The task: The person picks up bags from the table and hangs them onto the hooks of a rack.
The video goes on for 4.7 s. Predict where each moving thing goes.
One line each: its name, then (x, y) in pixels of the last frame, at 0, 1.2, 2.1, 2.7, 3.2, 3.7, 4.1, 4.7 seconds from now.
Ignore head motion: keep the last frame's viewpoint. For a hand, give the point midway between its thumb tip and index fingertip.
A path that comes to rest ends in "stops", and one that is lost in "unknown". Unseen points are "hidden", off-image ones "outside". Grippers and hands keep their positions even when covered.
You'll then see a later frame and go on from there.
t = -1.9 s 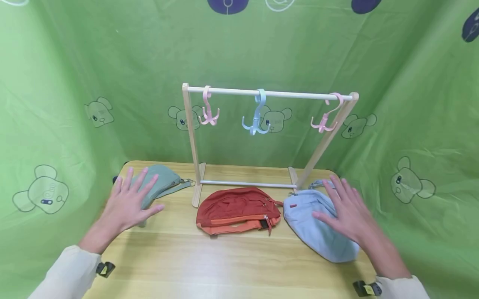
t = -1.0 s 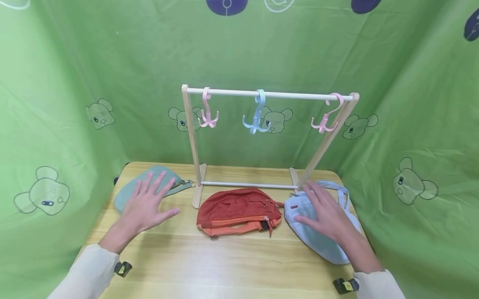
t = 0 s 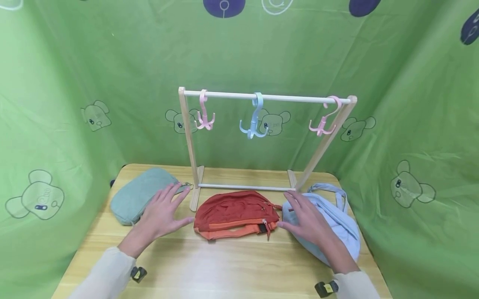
left hand: (204, 202) (220, 214) (229, 221) (234, 226) (237, 229) (238, 228) (238, 227) (237, 220)
right hand: (292, 206) (276, 213) (267, 222) (262, 228) (261, 227) stops

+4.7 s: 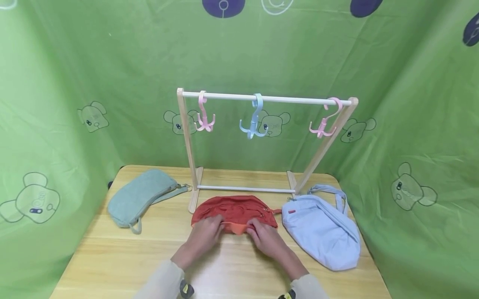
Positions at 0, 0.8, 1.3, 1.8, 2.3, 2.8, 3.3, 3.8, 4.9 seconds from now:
red waist bag with orange strap: (234, 213) (240, 218) (241, 222) (244, 208) (247, 197) (251, 189) (253, 181) (254, 174) (252, 157)
left hand: (236, 223) (238, 216) (239, 207) (240, 195) (242, 179) (247, 166) (248, 153) (250, 143) (252, 126)
right hand: (258, 227) (263, 213) (266, 203) (272, 193) (275, 178) (280, 162) (283, 149) (285, 138) (287, 124)

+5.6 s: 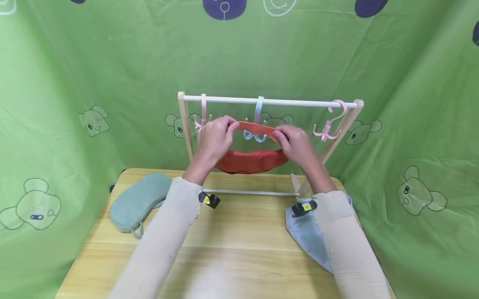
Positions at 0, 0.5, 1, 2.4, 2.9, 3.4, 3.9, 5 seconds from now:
red waist bag with orange strap: (251, 162) (249, 181) (248, 182) (249, 191) (247, 191) (245, 180) (242, 176) (247, 177)
left hand: (249, 124) (250, 135) (249, 141) (236, 162) (231, 165) (226, 168) (225, 175) (218, 195)
right hand: (285, 132) (282, 144) (283, 147) (292, 159) (293, 164) (294, 170) (285, 179) (255, 200)

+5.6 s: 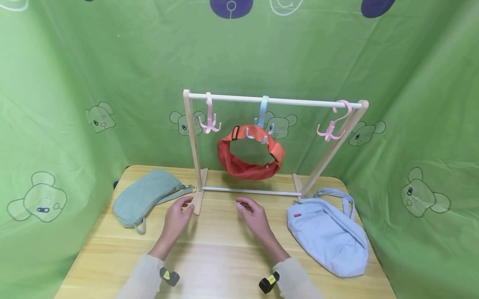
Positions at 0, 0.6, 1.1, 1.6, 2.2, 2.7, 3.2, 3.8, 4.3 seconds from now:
red waist bag with orange strap: (249, 169) (249, 179) (247, 168) (248, 178) (247, 168) (247, 179) (247, 170) (247, 179) (248, 169)
left hand: (206, 200) (193, 203) (181, 206) (175, 211) (173, 213) (169, 216) (165, 216) (160, 219) (162, 221)
right hand: (248, 201) (242, 201) (236, 204) (230, 205) (222, 209) (217, 211) (212, 214) (202, 215) (195, 218)

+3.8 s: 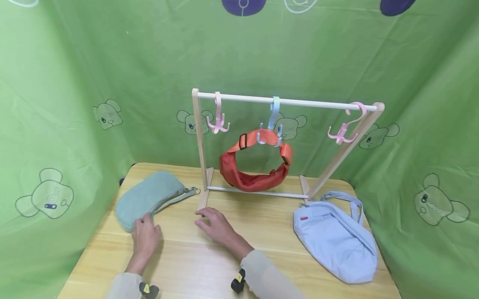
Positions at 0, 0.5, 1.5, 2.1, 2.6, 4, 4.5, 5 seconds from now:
red waist bag with orange strap: (254, 179) (254, 170) (255, 171) (255, 179) (255, 171) (259, 177) (260, 182) (265, 175)
green shoulder bag: (147, 199) (147, 200) (144, 206) (144, 209) (143, 209) (175, 209) (184, 209) (199, 221)
left hand: (165, 218) (167, 220) (178, 231) (177, 235) (173, 228) (175, 203) (186, 181) (202, 167)
right hand: (208, 215) (200, 218) (185, 227) (193, 234) (199, 230) (212, 211) (222, 195) (239, 176)

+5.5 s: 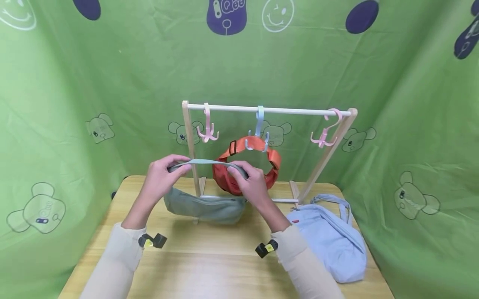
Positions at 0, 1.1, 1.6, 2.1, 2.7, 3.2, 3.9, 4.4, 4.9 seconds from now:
green shoulder bag: (205, 207) (205, 190) (207, 187) (208, 187) (207, 190) (206, 194) stops
left hand: (203, 164) (204, 136) (206, 130) (207, 131) (206, 135) (205, 140) (207, 148) (206, 157) (202, 165)
right hand: (241, 168) (245, 137) (246, 130) (246, 129) (243, 135) (240, 144) (236, 154) (238, 163) (242, 167)

